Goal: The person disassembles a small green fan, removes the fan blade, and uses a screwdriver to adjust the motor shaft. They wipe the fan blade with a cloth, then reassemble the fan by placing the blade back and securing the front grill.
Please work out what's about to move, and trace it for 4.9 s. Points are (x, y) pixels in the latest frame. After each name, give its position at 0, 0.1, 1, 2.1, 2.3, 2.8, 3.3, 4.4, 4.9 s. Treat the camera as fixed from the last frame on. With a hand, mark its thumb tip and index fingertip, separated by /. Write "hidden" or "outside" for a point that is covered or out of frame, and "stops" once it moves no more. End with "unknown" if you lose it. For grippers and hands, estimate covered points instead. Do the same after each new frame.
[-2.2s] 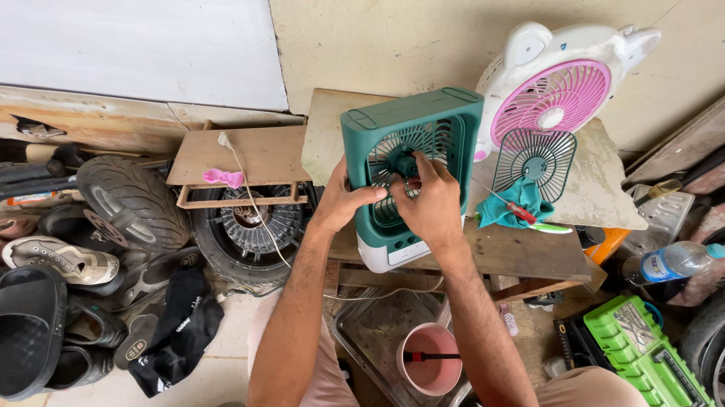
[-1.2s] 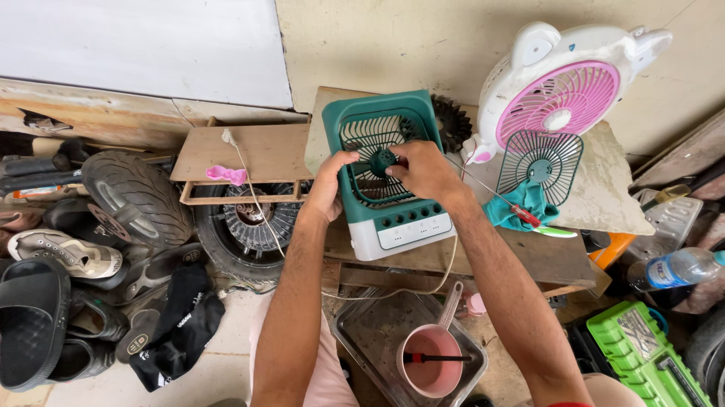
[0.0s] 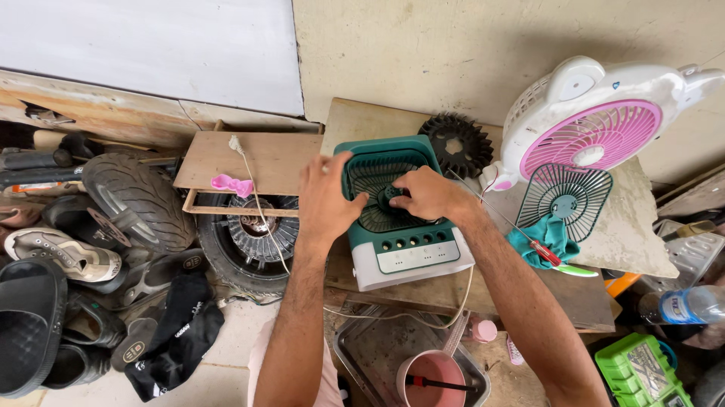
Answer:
small green and white fan: (399, 210) (400, 211) (398, 210) (399, 204) (411, 200) (414, 206) (418, 205) (393, 219) (396, 221)
left hand: (363, 197)/(349, 157) (371, 203)/(371, 172) (386, 207)/(387, 198) (432, 210)/(428, 182) (452, 209)/(453, 195) (435, 194)/(435, 191) (449, 272)/(453, 214) (372, 221)/(386, 197) (373, 223)/(373, 206)
right hand: (392, 204)/(397, 197) (392, 206)/(396, 198) (409, 206)/(410, 203) (492, 260)/(491, 259) (478, 260)/(480, 257) (474, 247)/(476, 247) (490, 228)/(484, 231) (400, 221)/(391, 220) (397, 224)/(388, 221)

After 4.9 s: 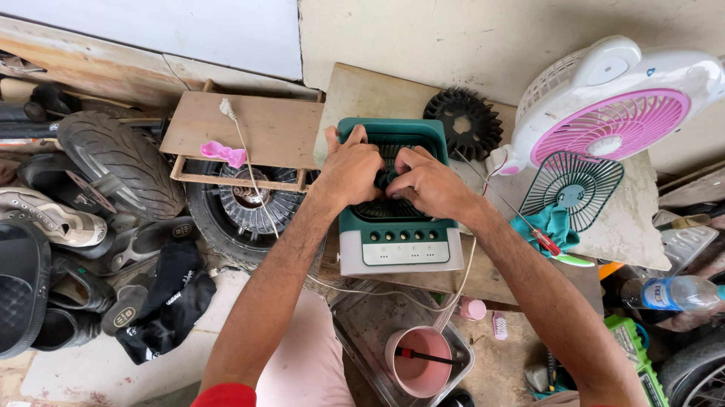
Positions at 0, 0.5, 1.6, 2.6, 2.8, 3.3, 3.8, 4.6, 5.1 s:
red-handled screwdriver: (515, 211) (515, 211) (515, 211) (515, 211) (515, 211) (515, 211) (522, 211) (521, 183) (496, 167)
left hand: (372, 198)/(374, 179) (369, 194)/(375, 179) (371, 196)/(379, 174) (387, 201)/(395, 178) (386, 199)/(396, 177) (376, 201)/(399, 167) (424, 195)/(433, 173) (411, 193)/(433, 159) (388, 198)/(401, 171)
right hand: (398, 200)/(389, 197) (401, 203)/(399, 198) (404, 198)/(392, 192) (412, 190)/(408, 180) (412, 189)/(410, 181) (416, 186)/(413, 180) (501, 172)/(500, 167) (540, 199)/(549, 199) (515, 196)/(517, 189)

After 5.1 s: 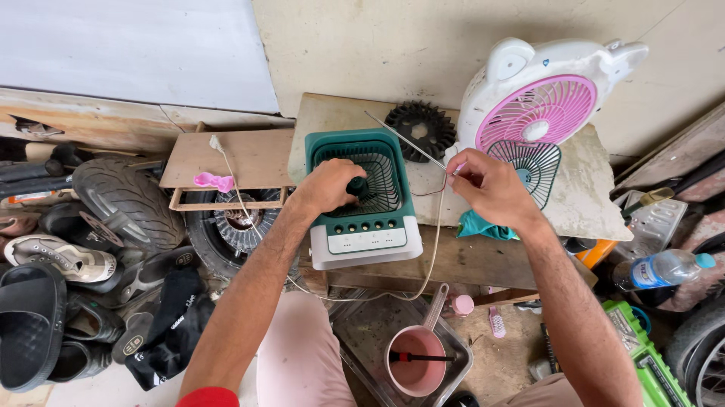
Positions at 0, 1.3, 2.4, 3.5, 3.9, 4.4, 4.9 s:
red-handled screwdriver: (431, 158) (447, 144) (391, 128) (399, 131) (399, 130) (403, 128) (387, 131)
right hand: (451, 180)/(452, 175) (480, 119)/(483, 113) (423, 108)/(431, 101) (423, 105)/(431, 99) (416, 109)/(425, 101) (418, 104)/(428, 98) (403, 120)/(407, 94)

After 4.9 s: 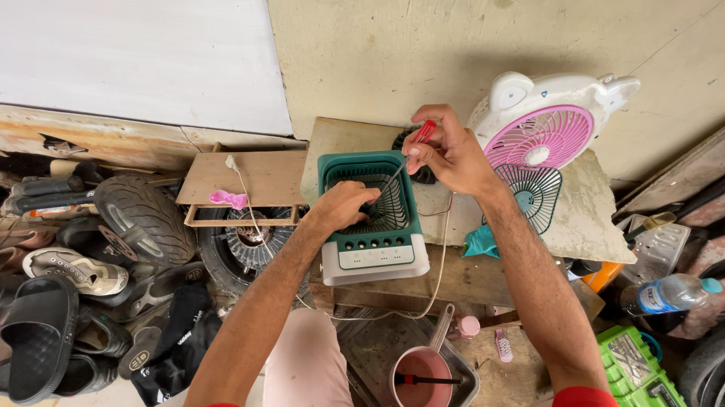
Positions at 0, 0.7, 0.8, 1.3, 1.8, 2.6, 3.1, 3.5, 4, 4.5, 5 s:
red-handled screwdriver: (406, 162) (395, 156) (392, 156) (389, 156) (389, 156) (391, 158) (390, 160) (391, 161) (379, 157) (378, 161) (369, 165)
right hand: (413, 146)/(417, 122) (403, 128)/(400, 114) (396, 128)/(403, 121) (380, 131)/(401, 127) (379, 144)/(392, 132) (386, 141)/(408, 134) (386, 139)/(404, 136) (374, 132)/(396, 132) (369, 145)/(384, 137) (370, 146)/(380, 144) (360, 144)/(356, 128)

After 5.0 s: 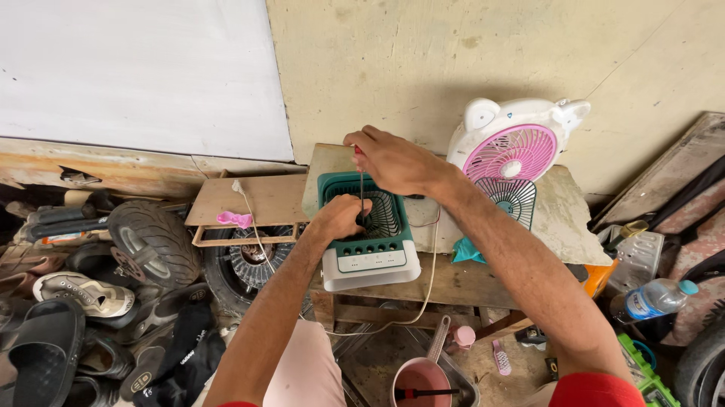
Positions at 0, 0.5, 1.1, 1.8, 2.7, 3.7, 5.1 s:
red-handled screwdriver: (361, 177) (367, 177) (369, 175) (377, 177) (380, 179) (375, 175) (443, 176)
right hand: (353, 159)/(350, 146) (366, 152)/(381, 150) (367, 156)/(369, 136) (372, 153)/(379, 147) (374, 169)/(395, 165) (366, 159)/(378, 151) (464, 182)/(464, 184)

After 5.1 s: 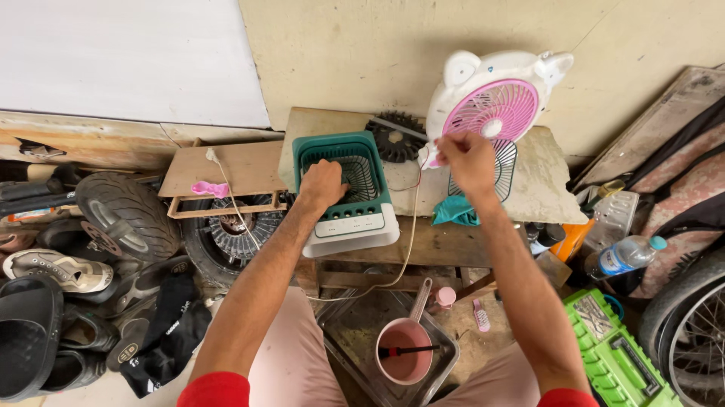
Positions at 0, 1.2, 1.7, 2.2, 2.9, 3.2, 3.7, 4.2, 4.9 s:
small green and white fan: (344, 193) (319, 194) (319, 194) (318, 200) stops
red-handled screwdriver: (421, 137) (402, 158) (345, 137) stops
left hand: (347, 189)/(333, 180) (330, 195)/(334, 177) (333, 198)/(334, 180) (333, 199)/(332, 181) stops
right hand: (442, 142)/(443, 144) (409, 197)/(408, 194) (401, 227)/(402, 227) (353, 181)/(352, 175) (344, 180)/(334, 178) (345, 180)/(333, 180) (345, 181)/(335, 181) (341, 188)/(341, 185) (341, 186)/(341, 183)

